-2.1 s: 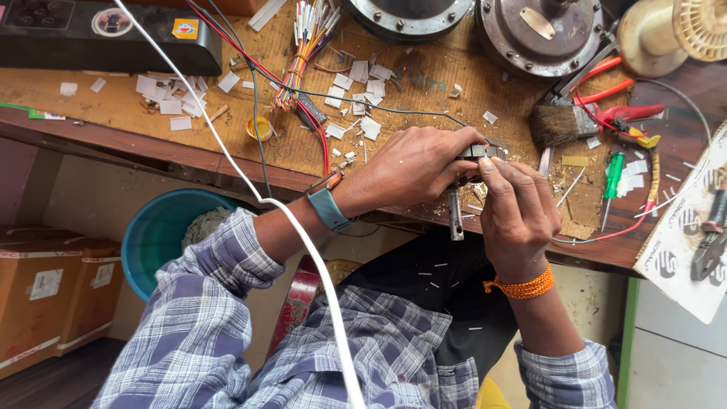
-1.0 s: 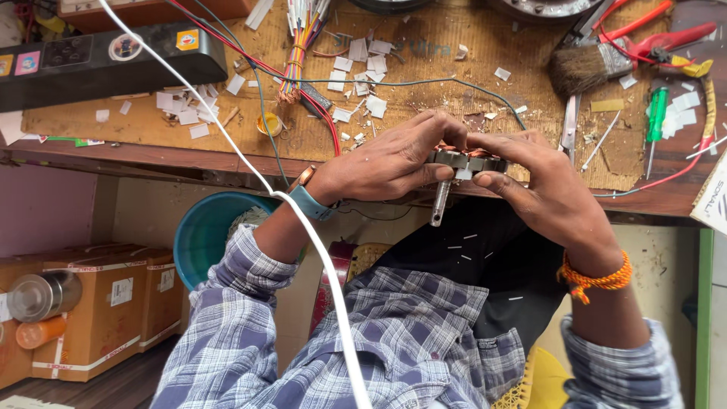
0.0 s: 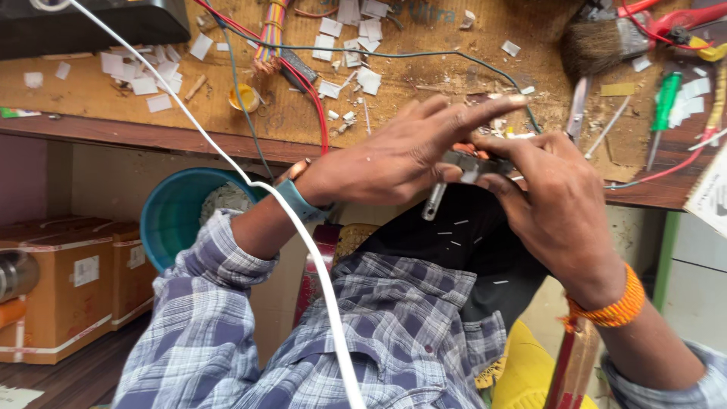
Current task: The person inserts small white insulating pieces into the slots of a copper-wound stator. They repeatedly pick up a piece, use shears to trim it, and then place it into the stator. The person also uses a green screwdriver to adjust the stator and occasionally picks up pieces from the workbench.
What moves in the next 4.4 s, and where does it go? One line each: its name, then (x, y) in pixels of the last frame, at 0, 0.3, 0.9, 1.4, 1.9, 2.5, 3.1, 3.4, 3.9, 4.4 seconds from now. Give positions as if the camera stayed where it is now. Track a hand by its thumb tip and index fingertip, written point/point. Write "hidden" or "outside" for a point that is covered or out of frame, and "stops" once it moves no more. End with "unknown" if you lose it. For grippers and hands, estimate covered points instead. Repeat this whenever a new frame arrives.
copper-wound stator with shaft: (473, 162) (485, 147) (476, 126) (482, 140) (484, 142) (490, 145) (493, 156) (492, 156) (488, 155) (483, 158)
small white insulating piece: (469, 176) (481, 154) (483, 137) (478, 153) (478, 156) (486, 159) (490, 166) (489, 166) hidden hidden
left hand: (463, 183)/(508, 95) (478, 156)/(507, 49) (474, 150)/(465, 99) (474, 164)/(474, 109) (482, 165)/(469, 116) (492, 169)/(476, 122) (494, 170)/(487, 131) (494, 170)/(484, 132) (487, 188)/(486, 152) (487, 190)/(482, 151)
right hand: (483, 179)/(480, 138) (488, 167)/(497, 108) (485, 139)/(505, 94) (475, 158)/(500, 110) (476, 160)/(501, 112) (483, 162)/(505, 118) (485, 163)/(506, 126) (487, 163)/(506, 129) (487, 178)/(507, 141) (484, 173)/(498, 148)

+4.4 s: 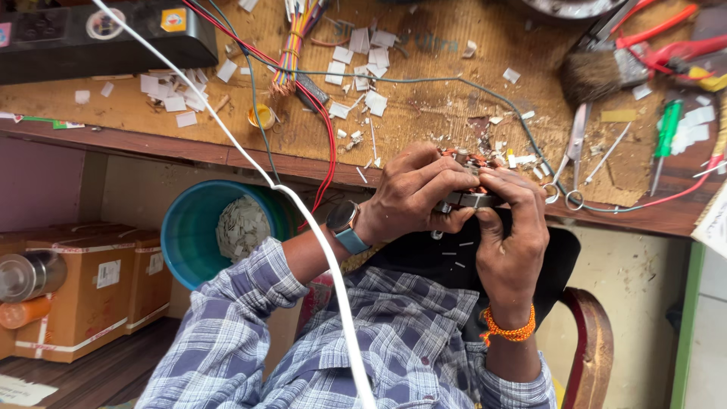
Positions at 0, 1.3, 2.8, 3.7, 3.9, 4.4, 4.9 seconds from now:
copper-wound stator with shaft: (468, 185) (485, 86) (480, 92) stops
small white insulating piece: (375, 103) (375, 103) (375, 103) (385, 100) (401, 142) (436, 235) (453, 244)
left hand: (477, 214)/(471, 178) (479, 155)/(519, 52) (361, 73)/(355, 65) (398, 81)/(386, 68) (394, 95)/(391, 87) (431, 242)/(424, 224) (453, 230)/(440, 229)
right hand: (473, 198)/(487, 176) (507, 241)/(493, 229) (515, 262)/(504, 253) (515, 261)/(505, 253) (509, 269)/(499, 257) (440, 232)/(441, 215) (459, 229)/(462, 216)

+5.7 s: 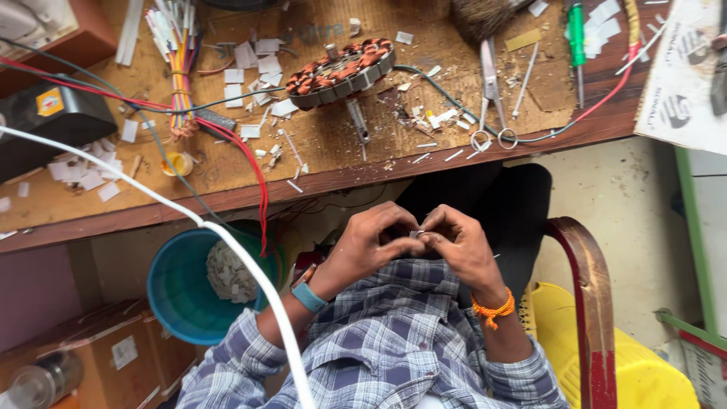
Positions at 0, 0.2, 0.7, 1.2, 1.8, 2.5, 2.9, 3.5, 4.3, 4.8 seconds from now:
steel scissors: (491, 89) (491, 89) (504, 102) (548, 172) (461, 238) (465, 236) (486, 229) (507, 234) (512, 219) (430, 217)
small white insulating piece: (417, 233) (415, 219) (435, 225) (459, 201) (457, 199) (457, 197) (441, 192) (438, 245) (430, 223) (407, 196)
left hand: (417, 240)/(410, 225) (414, 226)/(417, 215) (438, 233)/(441, 230) (447, 196)/(454, 193) (454, 190)/(455, 185) (454, 188)/(452, 187) (440, 184)/(449, 178) (434, 254)/(439, 241) (428, 233)/(435, 212) (399, 189)/(404, 181)
right hand: (423, 232)/(423, 232) (426, 221)/(430, 221) (501, 152)/(525, 133) (535, 188)/(551, 145) (454, 308)/(426, 260) (453, 300)/(438, 265) (467, 295)/(460, 270) (447, 247)/(458, 232) (436, 230)/(455, 211) (424, 273)/(406, 231)

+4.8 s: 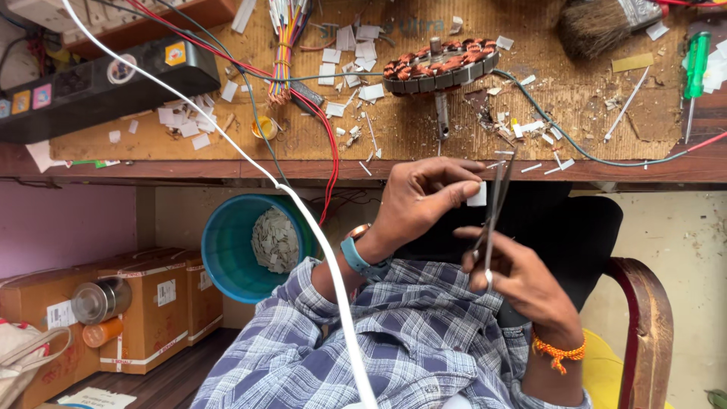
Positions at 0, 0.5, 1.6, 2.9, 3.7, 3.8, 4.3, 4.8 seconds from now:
steel scissors: (492, 222) (480, 235) (492, 224) (472, 231) (591, 63) stops
small white insulating piece: (477, 194) (464, 195) (453, 190) (441, 187) (430, 177) (433, 181) (445, 191) (453, 186)
left hand: (470, 186)/(476, 180) (461, 188)/(463, 186) (442, 180)/(453, 178) (440, 178)/(444, 179) (420, 175)/(425, 173) (424, 179)/(429, 176) (437, 194)/(443, 192) (445, 187)/(446, 187)
right hand: (471, 276)/(459, 233) (465, 303)/(452, 256) (452, 296)/(444, 249) (447, 295)/(445, 277) (559, 125)/(566, 94) (461, 190)/(461, 164) (447, 197)/(455, 193) (454, 190)/(466, 184)

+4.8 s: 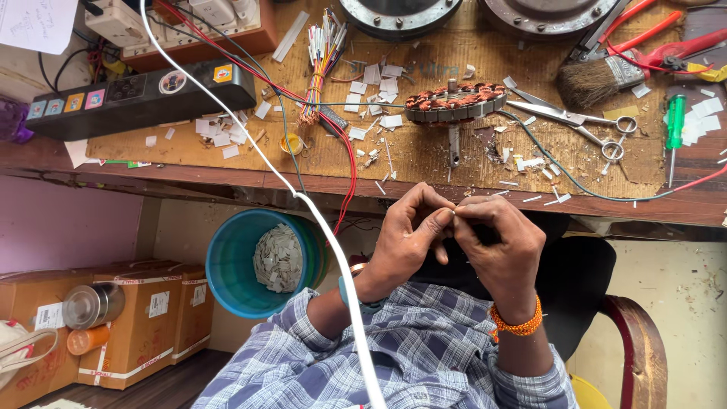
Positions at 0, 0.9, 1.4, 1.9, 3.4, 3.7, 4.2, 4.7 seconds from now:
small white insulating piece: (453, 211) (464, 214) (475, 210) (459, 226) (446, 219) (436, 221) (455, 206) (481, 201)
left hand: (447, 213)/(447, 213) (461, 216)/(461, 207) (463, 215)/(462, 206) (453, 230)/(451, 230) (441, 230)/(436, 223) (433, 227)/(430, 218) (448, 228)/(440, 211) (440, 146)/(452, 89)
right hand: (454, 214)/(465, 210) (475, 212)/(474, 208) (473, 209)/(479, 200) (459, 232)/(472, 227) (452, 220)/(455, 214) (440, 229)/(444, 220) (464, 219)/(461, 218) (490, 207)/(483, 199)

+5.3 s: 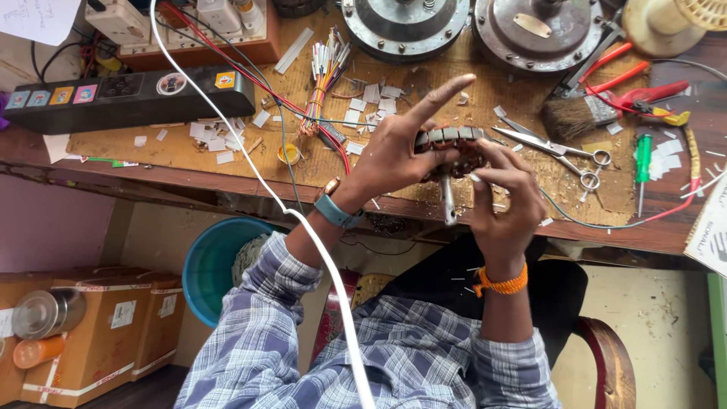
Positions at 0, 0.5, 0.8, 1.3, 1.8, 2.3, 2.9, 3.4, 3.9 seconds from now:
copper-wound stator with shaft: (450, 148) (443, 153) (445, 154) (447, 162) (446, 162) (449, 163) (447, 165) (451, 165) (459, 167)
small white insulating piece: (474, 177) (450, 174) (451, 180) (468, 159) (462, 160) (453, 164) (453, 170) (455, 170) (462, 170)
left hand: (455, 159)/(457, 76) (447, 163)/(453, 121) (450, 164)/(457, 132) (455, 169)/(459, 139) (456, 172)/(460, 141) (454, 176)/(459, 145) (445, 174)/(455, 150) (452, 178)/(458, 150) (458, 180)/(460, 151)
right hand: (480, 175)/(486, 174) (452, 173)/(459, 171) (453, 175)/(461, 174) (474, 157)/(480, 154) (469, 163)/(471, 155) (464, 168)/(467, 163) (468, 170)/(465, 168) stops

